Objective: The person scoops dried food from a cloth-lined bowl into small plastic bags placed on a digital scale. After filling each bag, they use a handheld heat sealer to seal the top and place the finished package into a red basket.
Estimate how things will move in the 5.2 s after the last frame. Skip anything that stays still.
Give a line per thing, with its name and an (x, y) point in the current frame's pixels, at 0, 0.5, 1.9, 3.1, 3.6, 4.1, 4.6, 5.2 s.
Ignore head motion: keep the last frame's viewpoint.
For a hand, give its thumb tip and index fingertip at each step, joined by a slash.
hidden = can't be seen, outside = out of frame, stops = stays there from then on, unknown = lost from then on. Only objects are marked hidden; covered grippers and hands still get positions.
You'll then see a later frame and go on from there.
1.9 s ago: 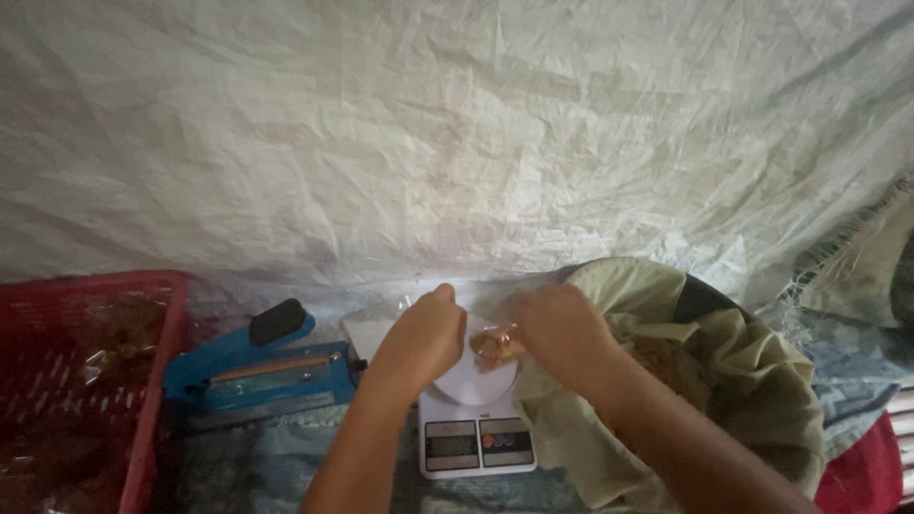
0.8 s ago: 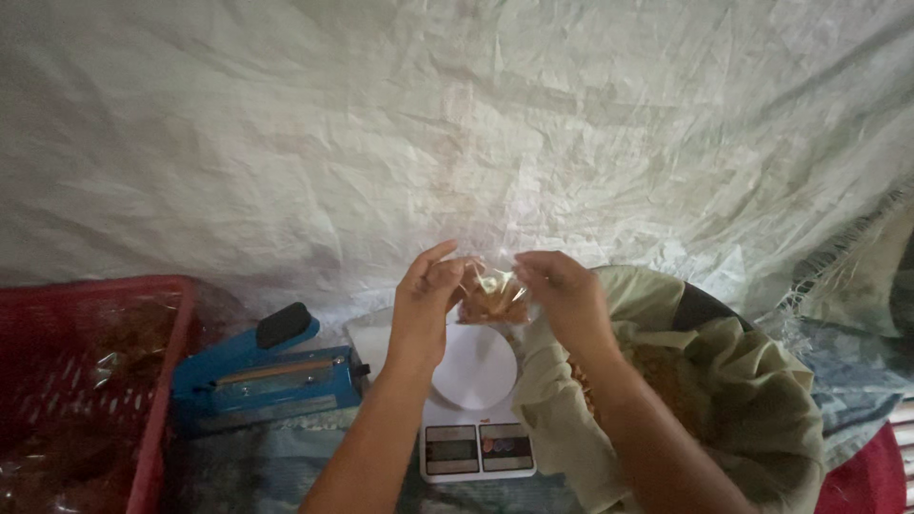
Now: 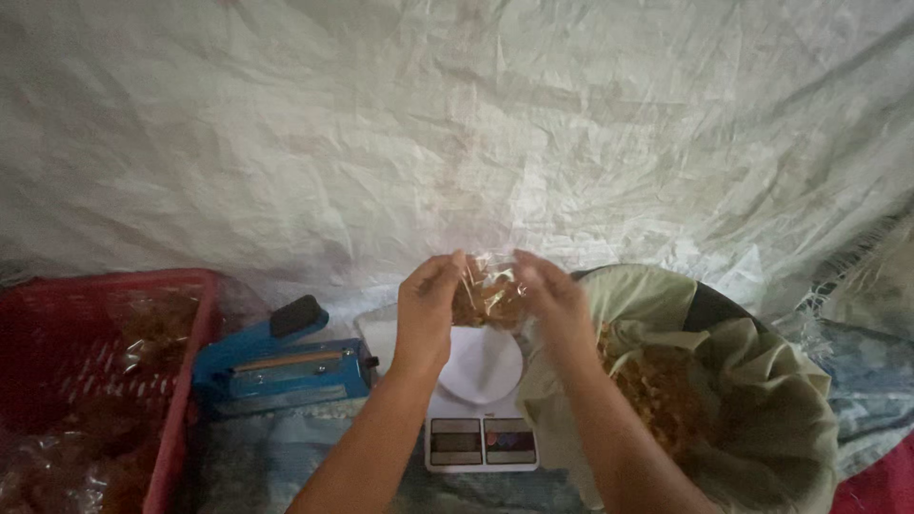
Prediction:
small clear plastic bag of dried food: (490, 294) (477, 317) hidden hidden hidden (292, 347) (281, 325) (287, 325)
left hand: (459, 259)/(470, 266) (431, 277)/(449, 285) (280, 375)/(279, 358) (301, 373)/(275, 359) (300, 372)/(258, 359) (304, 367)/(254, 360) (305, 374)/(258, 365) (294, 372)/(304, 373)
right hand: (523, 273)/(514, 265) (513, 287)/(495, 292) (319, 369)/(296, 368) (313, 374)/(289, 344) (293, 370)/(268, 350) (298, 321)/(280, 292) (320, 346)/(311, 321) (325, 346)/(316, 320)

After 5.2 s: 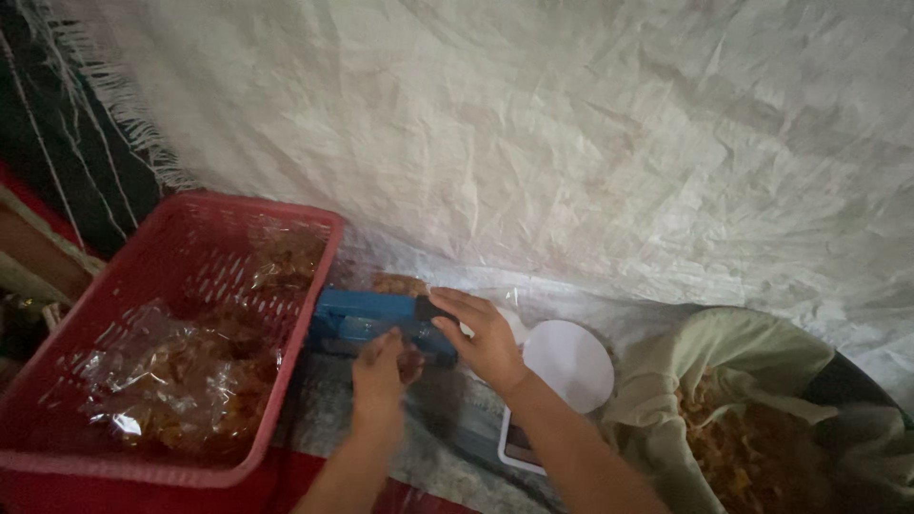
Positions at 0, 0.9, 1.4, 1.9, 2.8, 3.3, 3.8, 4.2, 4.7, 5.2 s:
small clear plastic bag of dried food: (396, 288) (397, 288) (393, 286) (391, 318) (399, 293) (399, 291) (399, 292) (400, 290) (431, 313) (548, 344)
left hand: (393, 335)/(400, 338) (400, 335)/(406, 342) (399, 331)/(405, 338) (399, 330)/(408, 339) (403, 340)/(408, 345) (413, 338)/(410, 350) (412, 336)/(411, 347) (409, 335)/(414, 344) (443, 311)/(450, 321) (550, 309)/(549, 307)
right hand: (436, 322)/(434, 295) (435, 325)/(433, 298) (431, 312)/(425, 283) (429, 309)/(413, 290) (436, 326)/(430, 308) (437, 327)/(430, 308) (436, 325)/(429, 306) (438, 323)/(429, 304) (459, 302)/(454, 254) (546, 341)/(537, 332)

